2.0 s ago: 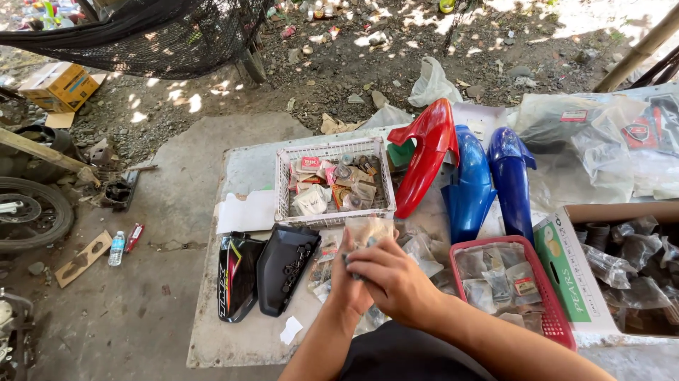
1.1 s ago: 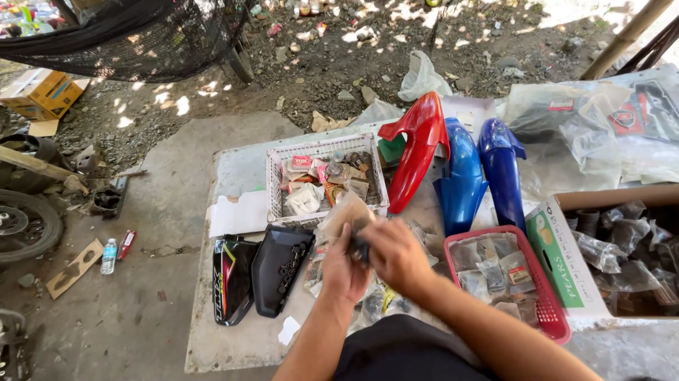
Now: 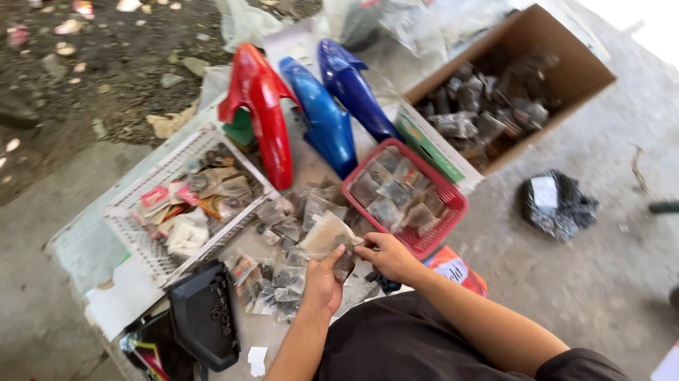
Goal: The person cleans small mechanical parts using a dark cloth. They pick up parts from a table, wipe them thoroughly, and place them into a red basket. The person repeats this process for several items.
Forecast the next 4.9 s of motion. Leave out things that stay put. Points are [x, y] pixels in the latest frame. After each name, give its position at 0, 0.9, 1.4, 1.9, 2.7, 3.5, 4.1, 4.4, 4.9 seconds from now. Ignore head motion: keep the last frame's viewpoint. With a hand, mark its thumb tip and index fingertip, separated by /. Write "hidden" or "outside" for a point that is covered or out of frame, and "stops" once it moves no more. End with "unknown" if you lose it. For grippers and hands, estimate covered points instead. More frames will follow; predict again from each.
dark blue-grey cloth: [385, 282] [351, 264] [330, 303] [332, 287] [334, 268] [280, 239] [268, 208] [237, 303] [237, 302]
dusty plastic packet with dark part: [330, 242] [415, 219] [411, 211] [397, 213] [396, 214] hidden hidden hidden hidden
clear plastic packet with round part: hidden hidden hidden hidden hidden [267, 268] [264, 272] [230, 259] [226, 284]
left hand: [340, 250]/[342, 242] [366, 261]/[353, 262] [341, 297]/[333, 298] [337, 265]/[332, 268] [306, 274]/[305, 274] [249, 277]/[271, 257] [260, 304]/[266, 246] [272, 300]/[264, 261] [200, 283]/[239, 248]
right hand: [359, 251]/[362, 256] [429, 223]/[426, 226] [406, 218]/[406, 221] [388, 205]/[393, 208] [315, 260]/[337, 253] [261, 215]/[260, 209] [259, 201]/[260, 195] [234, 320]/[214, 302] [241, 285]/[211, 272]

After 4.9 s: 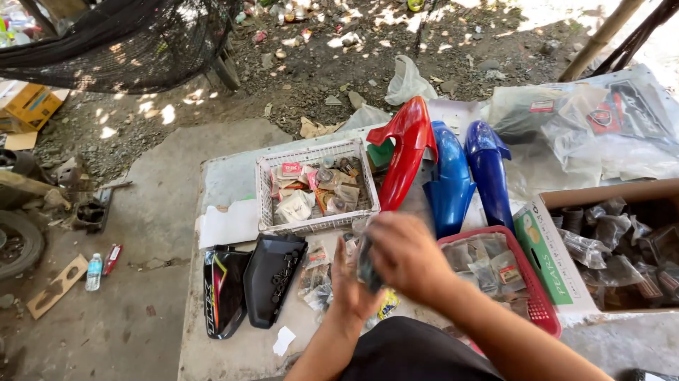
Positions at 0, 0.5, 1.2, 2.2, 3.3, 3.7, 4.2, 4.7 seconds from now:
dark blue-grey cloth: [368, 262] [358, 241] [361, 257] [428, 251] [363, 246] [370, 252] [389, 203] [378, 205]
clear plastic packet with round part: [355, 249] [350, 250] hidden [381, 251] [360, 243] [353, 241] [372, 259] hidden
left hand: [340, 237]/[379, 229] [363, 242]/[383, 239] [360, 243]/[377, 231] [382, 253]/[378, 224] [360, 253]/[381, 246] [362, 248]/[351, 217] [360, 256]/[372, 234] [350, 237]/[374, 221]
right hand: [376, 253]/[366, 229] [356, 231]/[359, 230] [359, 252]/[345, 234] [410, 236]/[402, 218] [365, 233]/[359, 220] [378, 225]/[361, 201] [404, 170]/[394, 165] [341, 230]/[342, 225]

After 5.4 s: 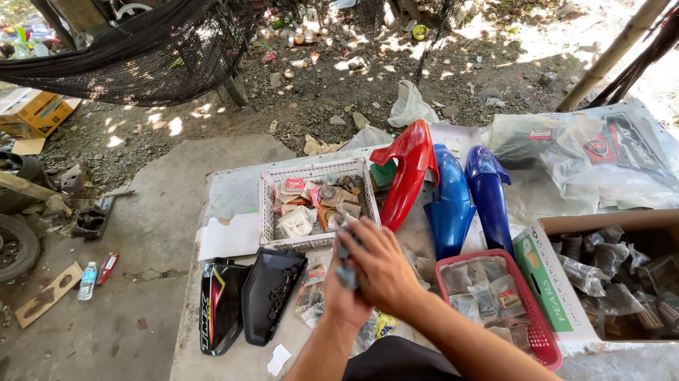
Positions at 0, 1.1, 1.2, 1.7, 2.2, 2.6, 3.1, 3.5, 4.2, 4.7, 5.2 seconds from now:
dark blue-grey cloth: [347, 259] [368, 258] [371, 273] [350, 264] [343, 251] [382, 265] [369, 232] [356, 239] [385, 243] [369, 263] [370, 267]
clear plastic packet with round part: hidden [363, 231] [375, 233] [368, 232] [360, 245] [353, 255] [370, 267] [368, 271] [354, 254] [368, 238] [364, 246]
left hand: [336, 244]/[368, 238] [341, 231]/[372, 222] [356, 241]/[384, 223] [349, 251]/[371, 242] [343, 250]/[370, 239] [322, 246]/[358, 242] [337, 250]/[368, 236] [341, 250]/[366, 236] [371, 275]/[360, 248] [378, 274]/[371, 255] [376, 289]/[370, 264]
right hand: [345, 261]/[340, 229] [376, 278]/[360, 265] [368, 266]/[362, 262] [354, 263]/[342, 259] [356, 248]/[339, 247] [398, 274]/[381, 260] [386, 241]/[370, 222] [373, 246]/[359, 231] [401, 258]/[390, 240] [389, 263]/[372, 253] [376, 289]/[369, 259]

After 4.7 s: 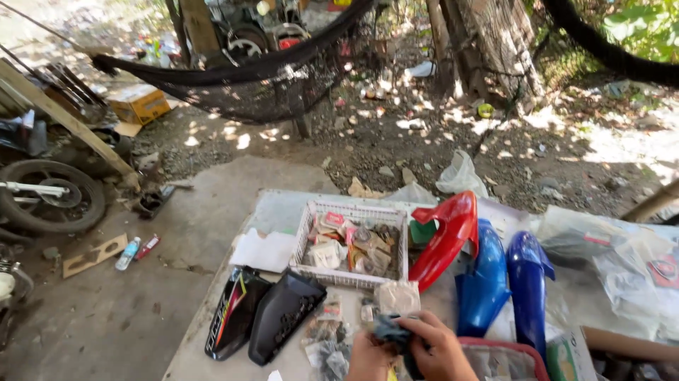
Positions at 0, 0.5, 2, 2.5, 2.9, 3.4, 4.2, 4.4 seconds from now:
dark blue-grey cloth: [392, 332] [393, 337] [389, 334] [401, 318] [395, 327] [399, 312] [402, 304] [399, 302]
clear plastic packet with round part: [396, 305] [390, 312] [389, 320] [404, 322] [399, 321] [397, 314] [395, 306] [393, 307]
left hand: [397, 347]/[395, 324] [393, 363]/[392, 333] [385, 345]/[384, 328] [400, 337]/[405, 336] [401, 340]/[392, 337] [402, 334]/[396, 325] [397, 328]/[391, 318] [395, 331]/[392, 318]
right hand: [413, 339]/[397, 323] [393, 364]/[394, 329] [401, 344]/[395, 326] [409, 331]/[408, 316] [402, 333]/[398, 324] [405, 315]/[401, 309] [404, 312]/[405, 300] [402, 310]/[401, 299]

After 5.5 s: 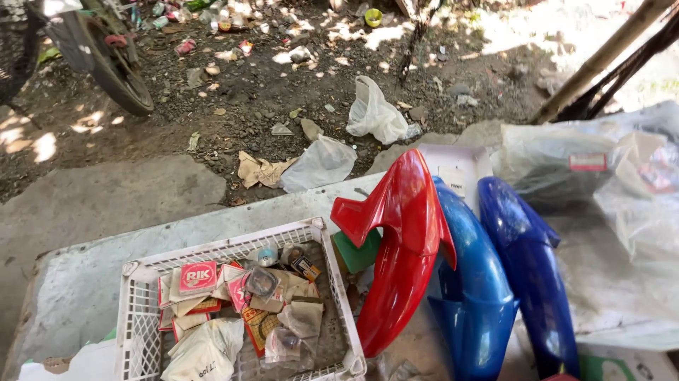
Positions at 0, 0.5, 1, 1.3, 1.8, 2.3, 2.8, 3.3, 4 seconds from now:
dark blue-grey cloth: hidden hidden outside outside outside [382, 373] outside outside outside
clear plastic packet with round part: hidden hidden hidden hidden hidden outside [353, 379] [358, 380] outside

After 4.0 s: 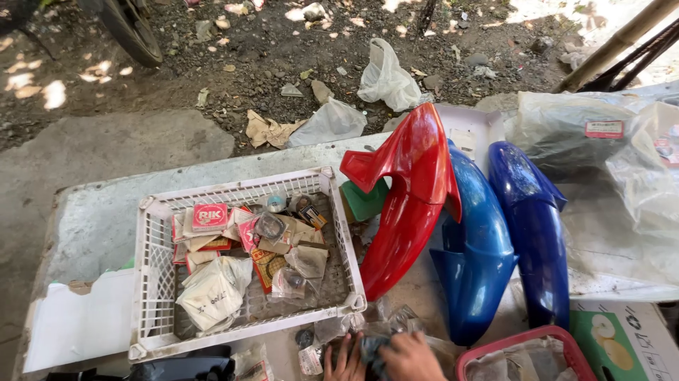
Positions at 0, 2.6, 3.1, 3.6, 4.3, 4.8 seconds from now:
dark blue-grey cloth: [375, 351] hidden hidden outside outside outside
clear plastic packet with round part: [355, 330] hidden hidden outside outside outside

